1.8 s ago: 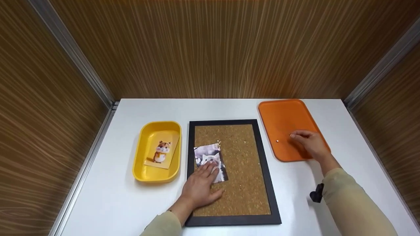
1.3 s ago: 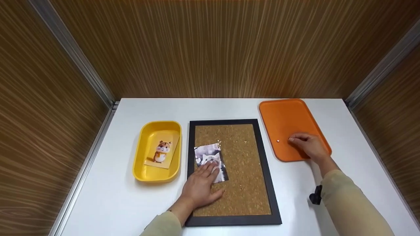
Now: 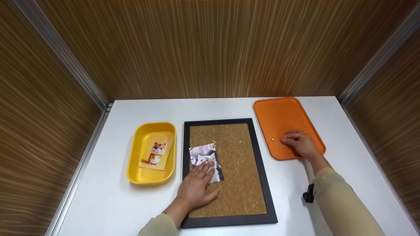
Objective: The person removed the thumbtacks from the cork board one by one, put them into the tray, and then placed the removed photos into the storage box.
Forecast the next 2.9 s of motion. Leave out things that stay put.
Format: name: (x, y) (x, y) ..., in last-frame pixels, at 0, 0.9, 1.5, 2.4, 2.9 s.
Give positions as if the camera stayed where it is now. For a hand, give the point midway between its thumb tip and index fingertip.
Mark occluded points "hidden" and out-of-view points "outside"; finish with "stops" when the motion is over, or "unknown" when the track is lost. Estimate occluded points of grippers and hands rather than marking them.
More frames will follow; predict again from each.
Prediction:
right hand: (285, 137) (287, 134) (290, 130) (273, 116) (247, 120)

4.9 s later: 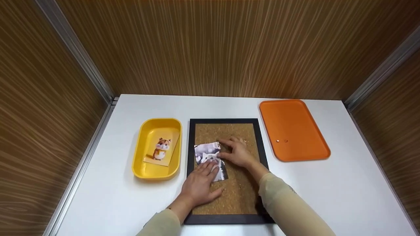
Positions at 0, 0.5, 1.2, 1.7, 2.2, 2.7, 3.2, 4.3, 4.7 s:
kitten photo: (211, 162) (211, 162) (211, 161) (211, 161) (211, 161) (210, 161) (211, 159) (214, 151) (214, 150)
left hand: (224, 175) (224, 175) (224, 175) (225, 175) (225, 175) (225, 175) (223, 172) (168, 152) (154, 158)
right hand: (221, 145) (221, 145) (220, 144) (222, 145) (225, 155) (226, 157) (226, 157) (229, 153) (229, 152)

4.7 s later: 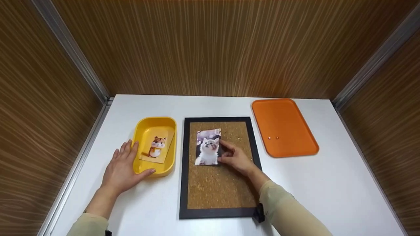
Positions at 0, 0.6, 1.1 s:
kitten photo: (208, 147) (210, 140) (202, 133)
right hand: (222, 148) (224, 141) (218, 134)

